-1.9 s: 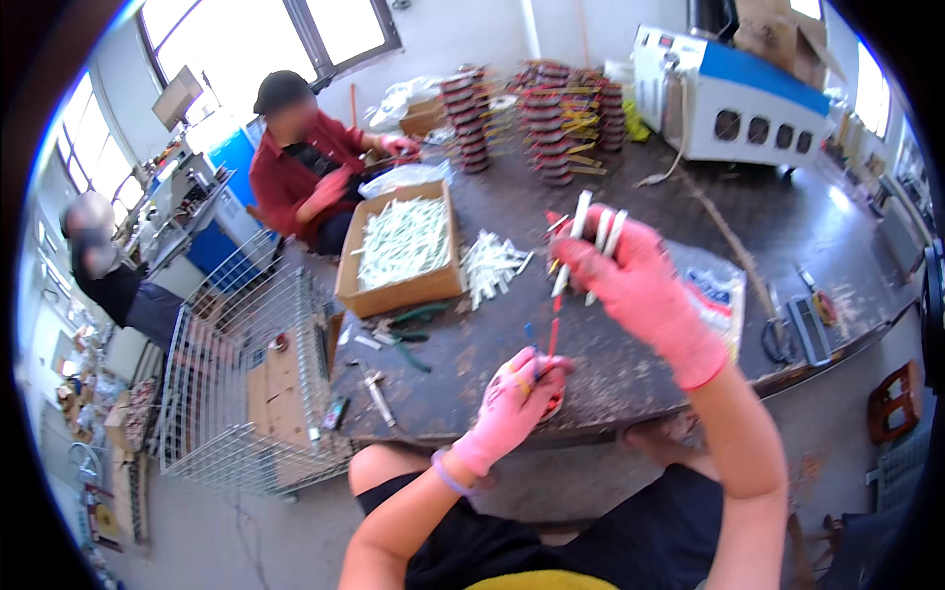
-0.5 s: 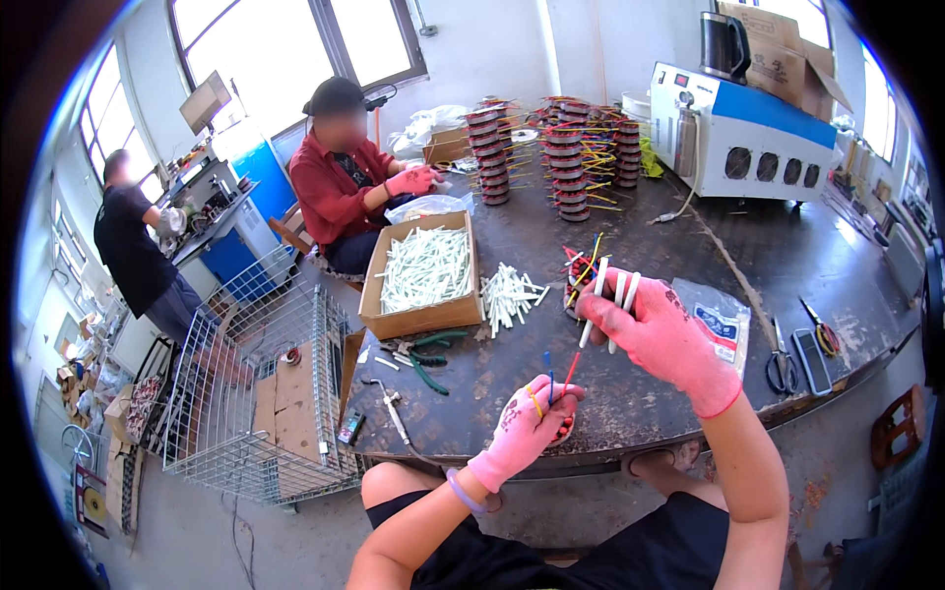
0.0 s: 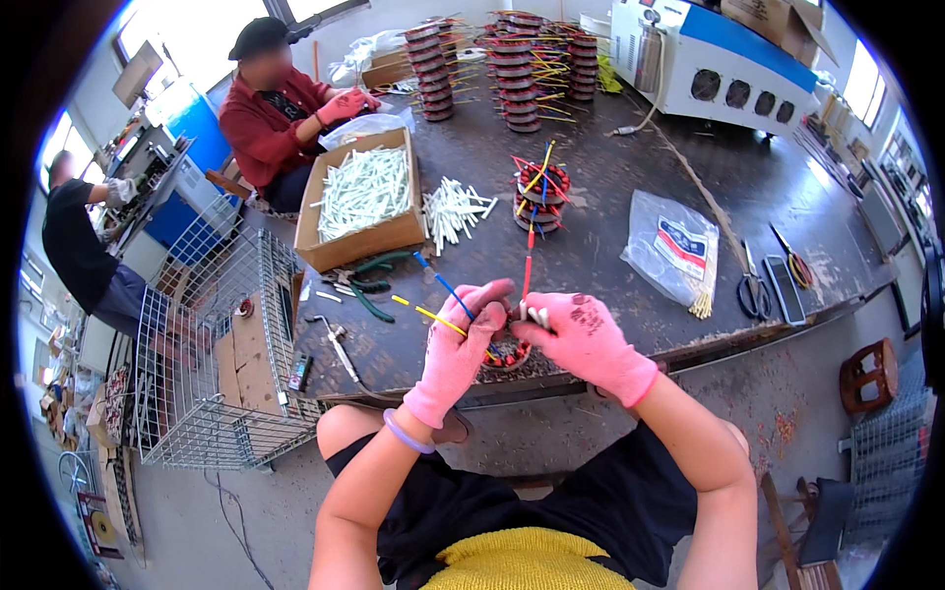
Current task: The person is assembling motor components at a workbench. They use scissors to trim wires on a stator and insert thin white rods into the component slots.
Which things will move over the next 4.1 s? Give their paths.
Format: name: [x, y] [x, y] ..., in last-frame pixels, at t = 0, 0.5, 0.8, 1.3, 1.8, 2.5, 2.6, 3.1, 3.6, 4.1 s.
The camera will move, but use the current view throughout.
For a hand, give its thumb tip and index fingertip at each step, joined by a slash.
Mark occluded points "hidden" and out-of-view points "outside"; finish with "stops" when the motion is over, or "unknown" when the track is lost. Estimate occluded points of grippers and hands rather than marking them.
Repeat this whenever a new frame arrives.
white insulating sleeve: [523, 310] [527, 328] hidden hidden hidden hidden hidden hidden hidden [529, 302]
white insulating sleeve: [533, 314] [553, 316] [566, 317] [588, 320] [526, 206] [513, 283] [518, 293] [518, 305] [517, 315] [517, 323]
white insulating sleeve: [543, 317] [565, 315] [578, 314] [603, 311] [552, 196] hidden hidden hidden hidden hidden
left hand: [504, 314]/[510, 287] [519, 303]/[536, 294] [528, 287]/[542, 279] [507, 318]/[510, 302] [512, 325]/[519, 309] [514, 332]/[503, 295] [508, 328]/[488, 269] [514, 283]/[527, 278] [521, 285]/[533, 276] [507, 283]/[516, 268]
right hand: [516, 328]/[524, 315] [517, 343]/[524, 330] [516, 339]/[527, 331] [563, 336]/[560, 327] [491, 234]/[523, 228] [496, 307]/[518, 293] [500, 315]/[521, 301] [503, 336]/[513, 325] [516, 337]/[523, 325] [522, 340]/[528, 329]

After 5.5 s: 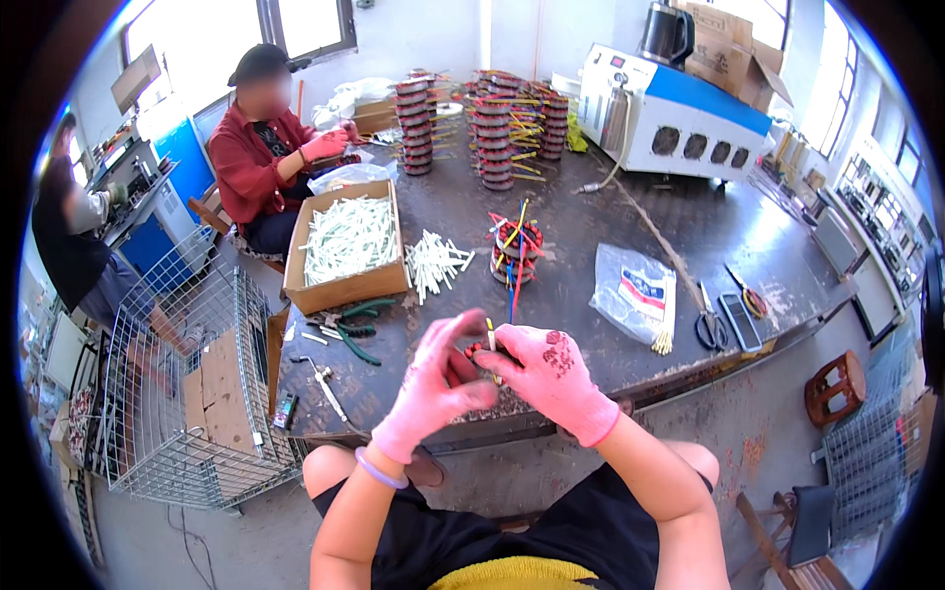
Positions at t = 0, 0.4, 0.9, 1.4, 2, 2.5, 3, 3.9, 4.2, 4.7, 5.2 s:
red-wound stator with colored lead wires: [480, 366] [483, 368] [463, 375] [462, 375] [469, 376] [469, 372] [469, 373] [473, 380] [484, 379] stops
white insulating sleeve: hidden [498, 358] [473, 373] [473, 374] [477, 373] [484, 368] [480, 369] [482, 374] [491, 370] [495, 374] [499, 371]
white insulating sleeve: hidden [492, 362] [465, 382] [464, 386] [468, 382] [477, 376] [474, 379] [474, 384] [484, 382] [494, 384] [498, 381]
white insulating sleeve: [492, 344] [479, 379] [439, 378] [438, 363] [454, 380] [457, 378] [458, 369] hidden hidden [466, 370] [474, 372]
left hand: [499, 382]/[486, 325] [477, 340]/[482, 328] [474, 389]/[474, 379] [469, 378]/[467, 366] [480, 396]/[474, 387] [476, 394]/[476, 383] [467, 380]/[472, 375] [469, 371]/[468, 363] [470, 364]/[472, 350] [487, 383]/[484, 362] [485, 338]/[501, 332]
right hand: [481, 360]/[499, 355] [479, 397]/[492, 385] [489, 403]/[489, 370] [487, 401]/[488, 368] [489, 399]/[488, 363] [492, 398]/[490, 361] [492, 398]/[491, 365] [494, 399]/[491, 367] [496, 399]/[493, 365] [508, 394]/[504, 363] [481, 377]/[494, 371]

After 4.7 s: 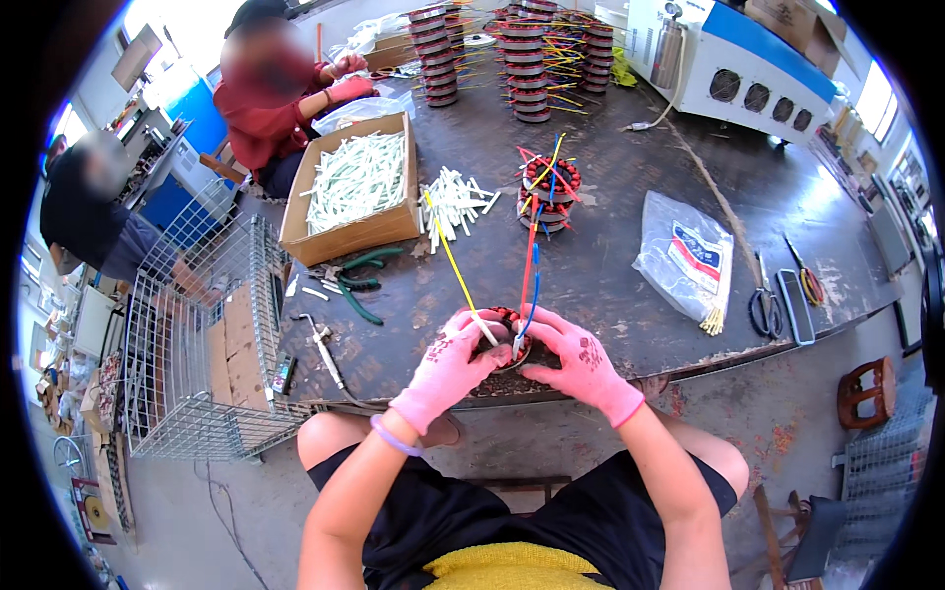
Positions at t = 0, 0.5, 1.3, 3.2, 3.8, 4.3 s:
white insulating sleeve: [517, 348] [521, 345] [527, 340] [509, 330] [499, 351] [533, 339]
white insulating sleeve: [486, 329] [493, 333] [507, 341] [485, 333] [490, 340] [501, 349]
left hand: [504, 352]/[503, 326] [500, 304]/[521, 297] [478, 290]/[495, 290] [444, 319]/[452, 295] [508, 378]/[503, 345] [505, 380]/[504, 356]
right hand: [529, 367]/[526, 330] [497, 345]/[514, 339] [502, 385]/[515, 362] [414, 438]/[415, 411] [505, 363]/[512, 348] [521, 354]/[521, 343]

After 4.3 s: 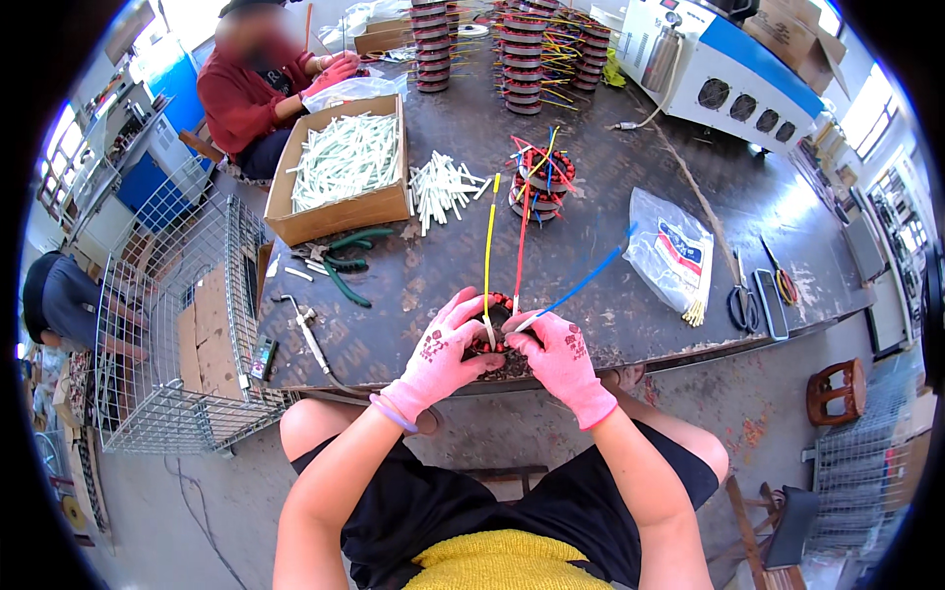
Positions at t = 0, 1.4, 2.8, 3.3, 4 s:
white insulating sleeve: [523, 324] [518, 321] [499, 318] [493, 330] [498, 330]
left hand: [494, 365]/[494, 340] [501, 364]/[492, 340] [507, 334]/[481, 282] [501, 362]/[498, 303] [501, 368]/[499, 301]
right hand: [513, 338]/[512, 328] [511, 335]/[514, 326] [524, 319]/[525, 299] [505, 331]/[503, 316] [505, 328]/[510, 324]

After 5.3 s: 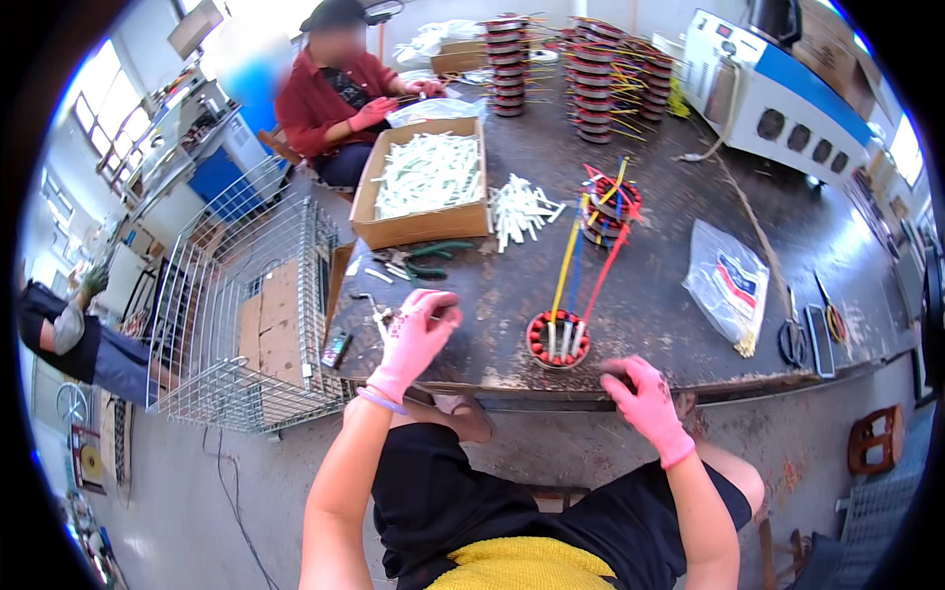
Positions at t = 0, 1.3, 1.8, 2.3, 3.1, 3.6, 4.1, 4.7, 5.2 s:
red-wound stator with colored lead wires: [558, 339] [552, 339] [557, 352] [557, 351] [552, 350] [551, 346] [534, 348] stops
white insulating sleeve: [577, 336] [572, 338] [575, 339] [574, 338] [574, 340] [561, 347] [547, 354] [556, 359] [556, 362]
white insulating sleeve: [565, 339] [559, 340] [569, 347] [569, 347] [568, 348] [553, 353] [538, 358] [546, 363] [547, 365]
white insulating sleeve: [552, 339] [545, 340] [557, 357] [557, 357] [555, 356] [562, 357] [526, 358] stops
short white insulating sleeve: hidden [523, 414] [548, 418] [548, 415] [557, 368] [540, 349] hidden hidden hidden
left hand: [452, 315]/[450, 301] [511, 356]/[536, 332] [538, 381]/[545, 362] [530, 381]/[547, 360] [552, 376]/[544, 361] [536, 366]/[534, 352] [520, 366]/[530, 328] [520, 388]/[525, 353] [523, 386]/[518, 352]
right hand: [603, 382]/[601, 369] [516, 420]/[517, 425] [544, 431]/[545, 434] [545, 429]/[544, 434] [579, 373]/[591, 336] [555, 375]/[558, 354] [541, 341]/[532, 328] [532, 357]/[530, 349] [526, 358]/[538, 352]

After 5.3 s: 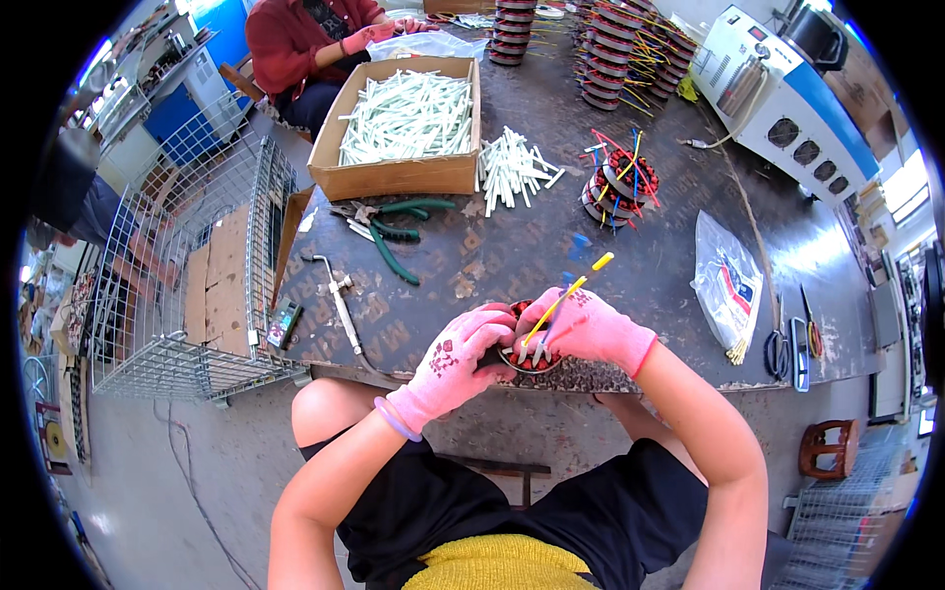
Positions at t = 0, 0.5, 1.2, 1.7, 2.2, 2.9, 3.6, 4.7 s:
white insulating sleeve: [523, 351] [534, 349] [542, 338] [542, 341] [539, 339] [529, 348] [517, 334] hidden
left hand: [509, 378]/[509, 341] [512, 371]/[512, 338] [516, 364]/[517, 332] [515, 367]/[519, 335] [520, 370]/[527, 338] [508, 372]/[522, 345] [505, 366]/[513, 349] [501, 341]/[515, 326]
right hand: [516, 349]/[528, 340] [531, 344]/[540, 335] [537, 335]/[544, 327] [542, 345]/[530, 335] [552, 343]/[539, 337] [556, 347]/[546, 339] [542, 354]/[542, 339] [529, 354]/[542, 350]

